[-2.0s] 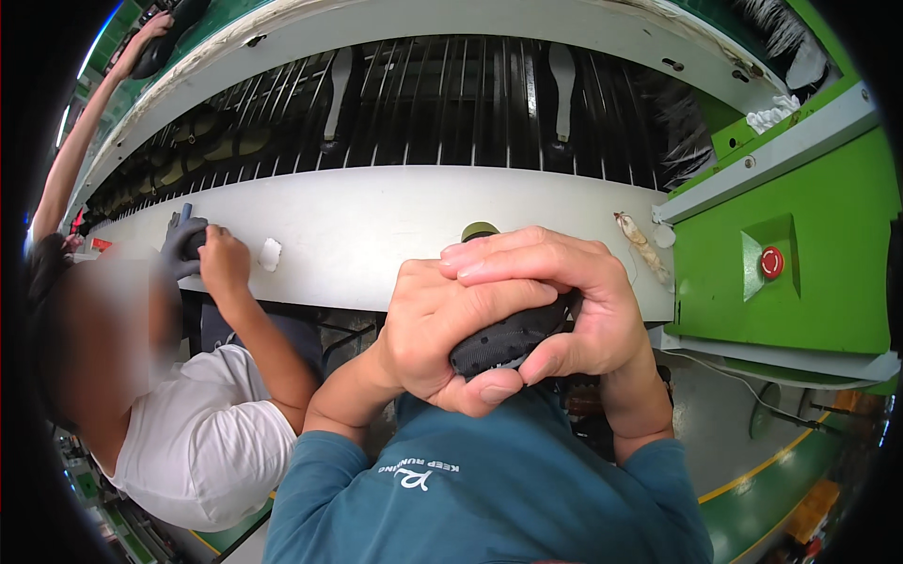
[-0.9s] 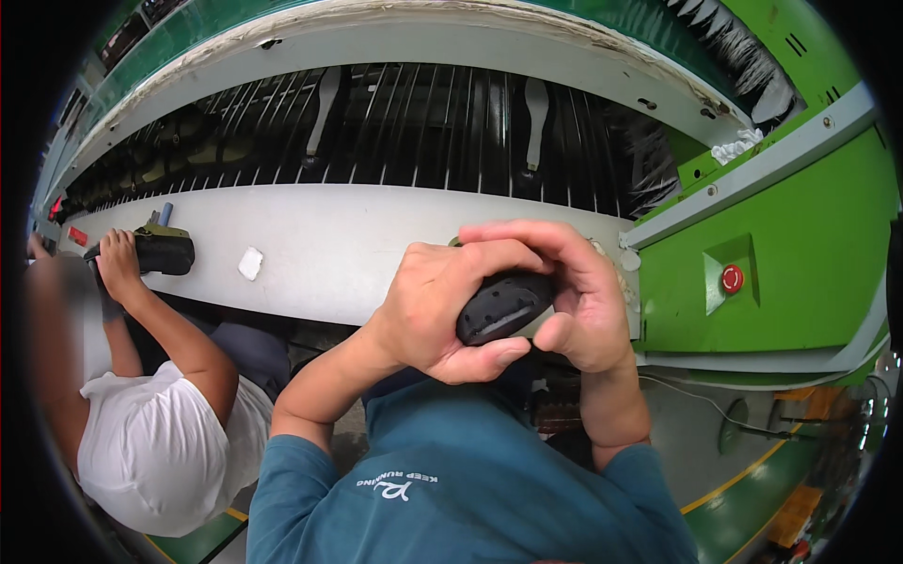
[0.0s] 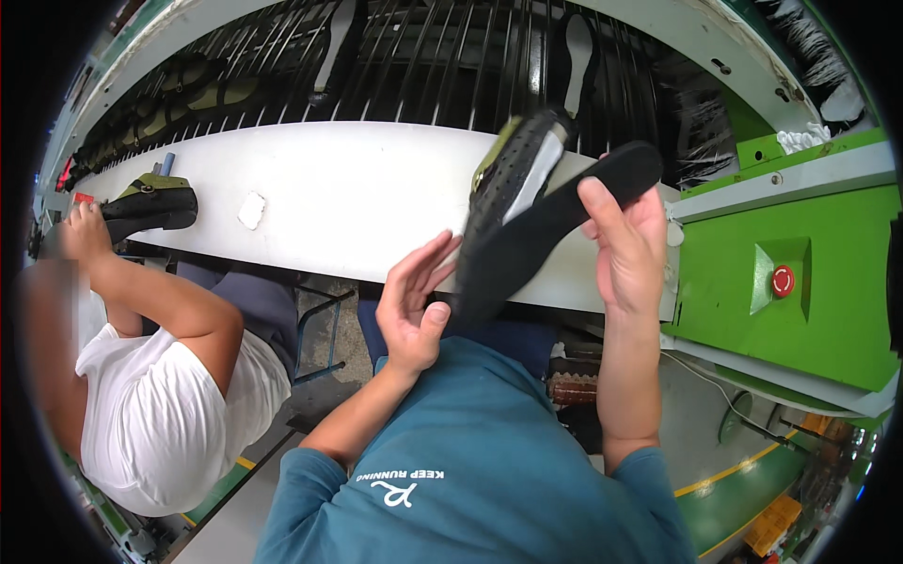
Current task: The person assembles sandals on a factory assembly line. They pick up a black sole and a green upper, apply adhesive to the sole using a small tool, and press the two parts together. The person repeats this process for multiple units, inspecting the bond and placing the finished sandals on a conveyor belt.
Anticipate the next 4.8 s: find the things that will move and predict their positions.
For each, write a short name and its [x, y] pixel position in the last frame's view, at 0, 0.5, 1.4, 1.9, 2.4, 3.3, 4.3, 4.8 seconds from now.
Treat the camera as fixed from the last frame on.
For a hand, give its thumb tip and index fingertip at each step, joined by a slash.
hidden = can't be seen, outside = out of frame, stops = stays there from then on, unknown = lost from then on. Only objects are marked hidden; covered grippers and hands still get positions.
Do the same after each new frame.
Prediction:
black dotted shoe upper on green last: [511, 180] [513, 157] [503, 160] [496, 213] [498, 217] [499, 224] [434, 188] [448, 252]
black rubber sole: [550, 226] [607, 249] [535, 261] [511, 312] [511, 311] [509, 328] [481, 255] [471, 288]
left hand: [444, 303]/[427, 239] [555, 163]/[502, 63] [543, 185]/[525, 84] [424, 139]/[535, 167] [419, 136]/[537, 160] [535, 281]/[525, 161] [432, 229]/[413, 131] [418, 295]/[401, 233]
right hand: [584, 188]/[602, 161] [564, 249]/[628, 217] [529, 271]/[578, 202] [553, 268]/[550, 255] [564, 263]/[564, 254] [544, 293]/[561, 279] [457, 227]/[475, 209] [440, 287]/[453, 273]

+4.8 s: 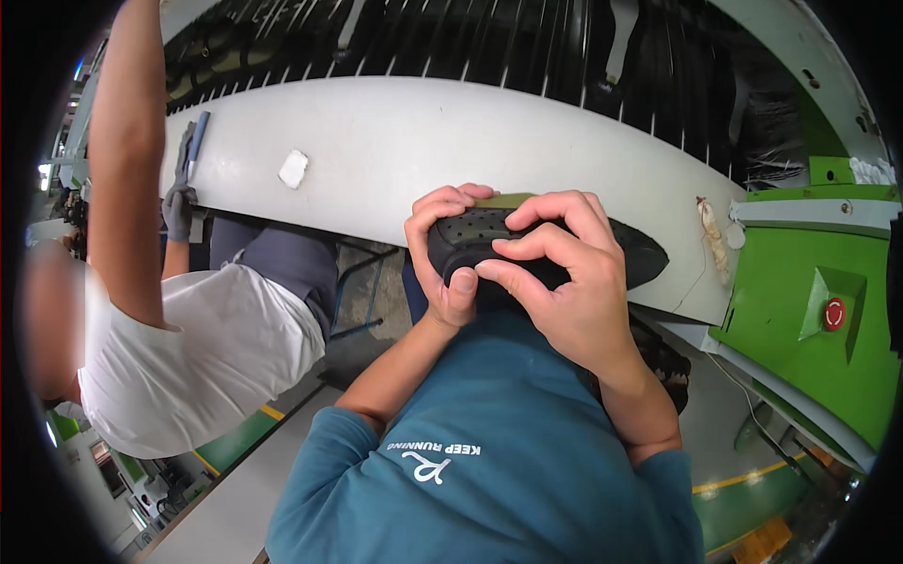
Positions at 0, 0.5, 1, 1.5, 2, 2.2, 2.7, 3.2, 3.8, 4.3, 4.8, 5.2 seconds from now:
black dotted shoe upper on green last: [508, 233] [515, 240] [536, 223] [533, 228] [557, 229] [559, 230] [415, 181] [462, 216] [467, 218] [500, 208] [511, 211] [522, 208]
black rubber sole: [529, 275] [511, 287] [526, 271] [521, 275] [552, 271] [554, 271] [426, 216] [458, 247] [462, 251] [499, 242] [507, 244] [513, 241]
left hand: [471, 278]/[455, 205] [466, 278]/[455, 214] [464, 255]/[452, 194] [489, 256]/[458, 214] [491, 260]/[459, 215] [489, 258]/[459, 217] [495, 235]/[408, 154] [418, 241]/[401, 209] [435, 239]/[418, 216] [472, 230]/[448, 203] [478, 233]/[447, 206] [488, 234]/[445, 207]
right hand: [495, 270]/[512, 258] [502, 267]/[546, 243] [571, 269]/[599, 253] [564, 266]/[597, 231] [610, 258]/[620, 205] [624, 272]/[635, 196] [477, 243]/[468, 141] [485, 250]/[518, 241] [484, 240]/[522, 239] [535, 239]/[559, 233] [529, 240]/[560, 240] [528, 228]/[595, 196]

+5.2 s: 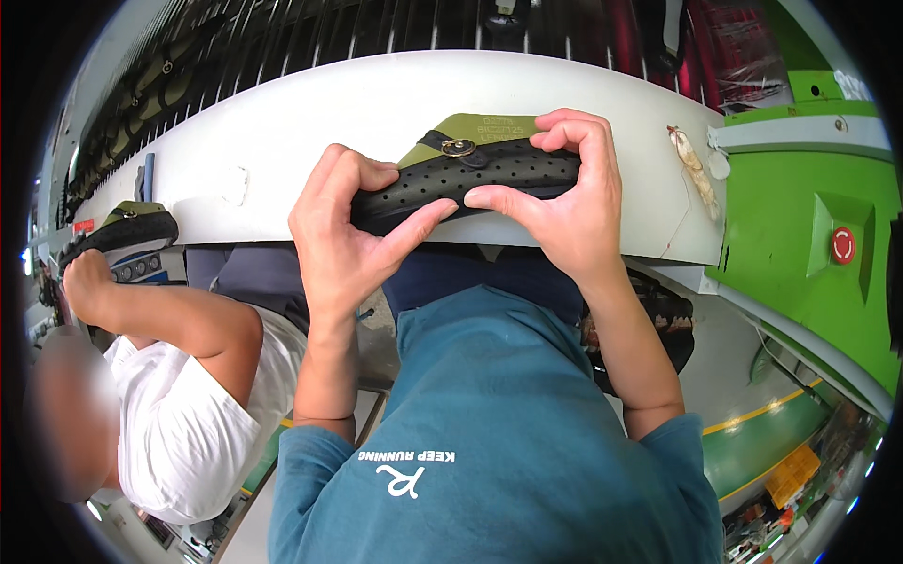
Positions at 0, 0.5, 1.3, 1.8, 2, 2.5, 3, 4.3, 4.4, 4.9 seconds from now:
black dotted shoe upper on green last: [466, 172] [471, 175] [468, 128] [450, 137] [431, 157] [435, 167] [439, 174] [445, 139] [441, 146] [293, 37]
black rubber sole: [463, 210] [471, 216] [463, 168] [462, 172] [448, 190] [457, 204] [464, 214] [459, 169] [457, 176] [360, 67]
left hand: [435, 207]/[380, 189] [439, 220]/[374, 208] [412, 154]/[368, 145] [471, 256]/[421, 202] [430, 246]/[380, 150] [432, 264]/[394, 168] [434, 265]/[397, 173] [386, 181]/[365, 142] [382, 184]/[363, 147] [152, 321]/[136, 214]
right hand: [478, 192]/[548, 143] [525, 216]/[546, 201] [523, 139]/[579, 74] [500, 172]/[479, 90] [497, 184]/[477, 102] [447, 212]/[460, 105] [443, 226]/[462, 105] [544, 57]/[557, 71] [549, 61]/[560, 84] unknown

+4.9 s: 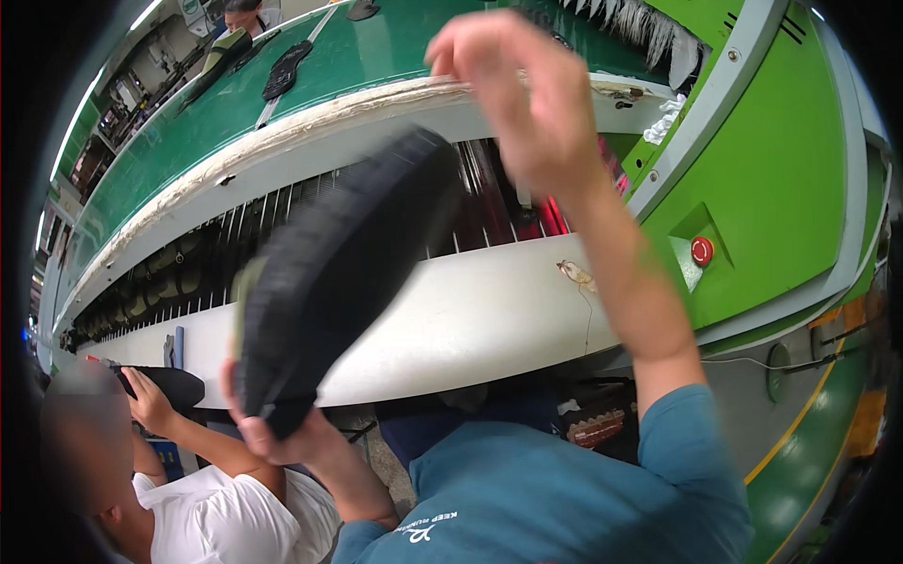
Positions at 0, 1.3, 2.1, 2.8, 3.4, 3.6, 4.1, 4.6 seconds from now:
black dotted shoe upper on green last: [317, 261] [181, 131] stops
black rubber sole: [360, 282] [193, 142] stops
black dotted shoe upper on green last: [525, 174] [525, 174] [520, 192] [368, 280] [397, 346] [409, 346] [418, 333] [414, 303]
black rubber sole: [286, 68] [286, 68] [286, 68] [286, 68] [268, 69] [269, 67] [268, 84] [572, 215]
left hand: [242, 424]/[220, 358] [490, 177]/[473, 157] [512, 145]/[496, 129] [333, 237]/[344, 237] [436, 297]/[410, 274] [442, 304]/[437, 283] [451, 305]/[448, 280] [432, 311]/[425, 254]
right hand: [448, 62]/[449, 62] [533, 31]/[548, 15] [519, 50]/[531, 38] [321, 67]/[352, 40] [250, 110]/[256, 74] [234, 125]/[251, 96] [316, 72]/[311, 52] [561, 251]/[558, 208]

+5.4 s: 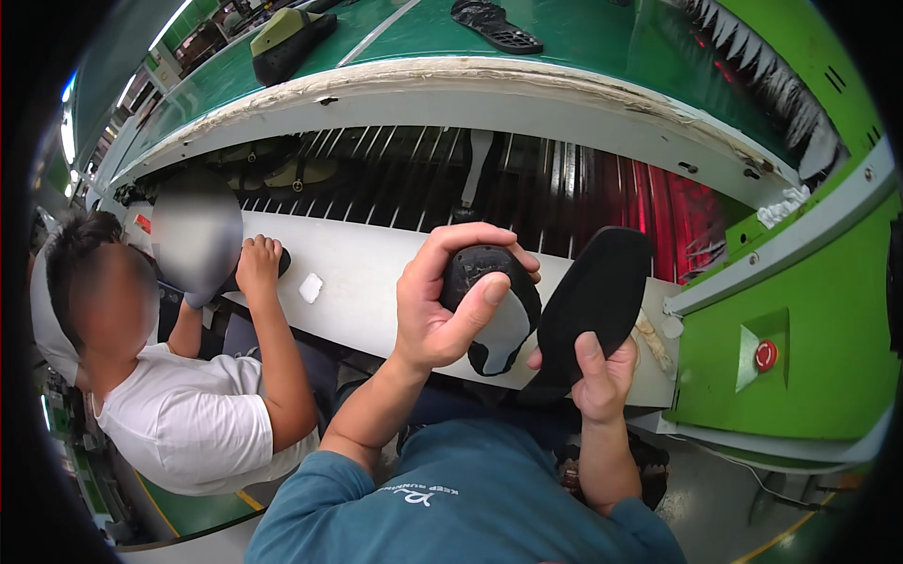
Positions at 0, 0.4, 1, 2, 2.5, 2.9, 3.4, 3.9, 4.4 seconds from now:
black dotted shoe upper on green last: [491, 303] [473, 328] [449, 340] [476, 332] [469, 302] [472, 302] [497, 321] [506, 326] [499, 316]
black rubber sole: [593, 307] [558, 353] [465, 406] [580, 329] [569, 354] stops
small tool with tape-wrapped handle: [650, 340] [650, 340] [650, 340] [650, 340] [654, 321] [655, 330] [687, 375] [618, 328] [609, 302]
left hand: [507, 281]/[506, 232] [496, 305]/[505, 273] [455, 392]/[522, 328] [490, 312]/[508, 265] [489, 275]/[491, 227] [499, 272]/[500, 226] [529, 307]/[539, 258] [541, 329]/[548, 282] [530, 307]/[537, 268]
right hand: [587, 334]/[564, 314] [562, 366]/[540, 344] [510, 405]/[483, 377] [590, 286]/[597, 278] [645, 328]/[666, 307] [661, 333]/[672, 315] [827, 363]/[752, 363] [826, 299]/[711, 317] [814, 302]/[680, 304]

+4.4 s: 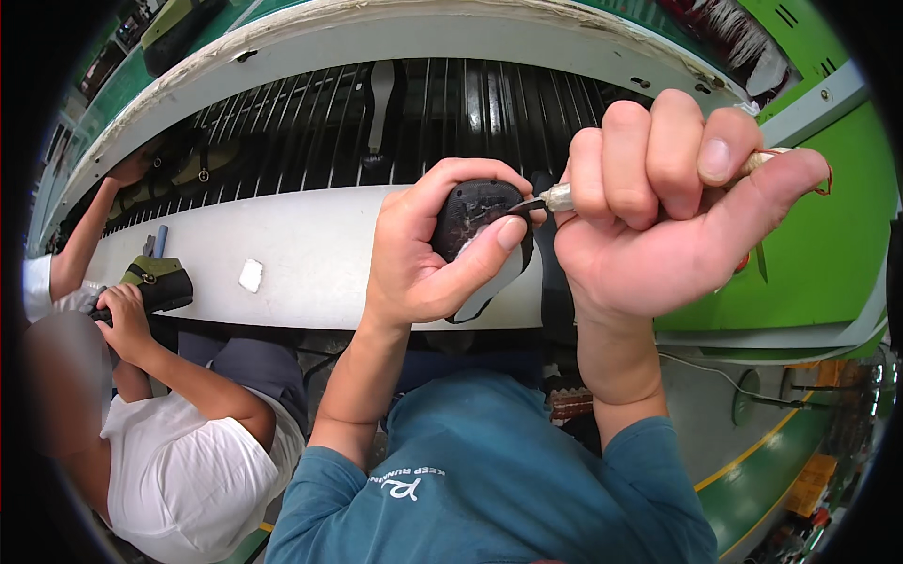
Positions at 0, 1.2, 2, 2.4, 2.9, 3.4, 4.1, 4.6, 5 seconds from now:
black dotted shoe upper on green last: [483, 243] [502, 227] [457, 241] [473, 265] [453, 261] [411, 229] [400, 226] stops
black rubber sole: [555, 275] [555, 275] [555, 275] [555, 275] [562, 228] [471, 299] [456, 295] stops
small tool with tape-wrapped handle: [656, 180] [644, 140] [641, 213] [624, 258] stops
left hand: [516, 226]/[516, 181] [522, 207]/[515, 167] [434, 192]/[433, 136] [465, 219]/[457, 182] [440, 217]/[452, 172] [297, 207]/[470, 157] [275, 215]/[458, 157] [298, 200]/[460, 160] [337, 201]/[459, 164]
right hand: [815, 182]/[718, 181] [784, 124]/[687, 128] [612, 201]/[621, 187] [553, 234]/[583, 205] [565, 211]/[559, 207] [496, 277]/[491, 290] [481, 279]/[481, 291] stops

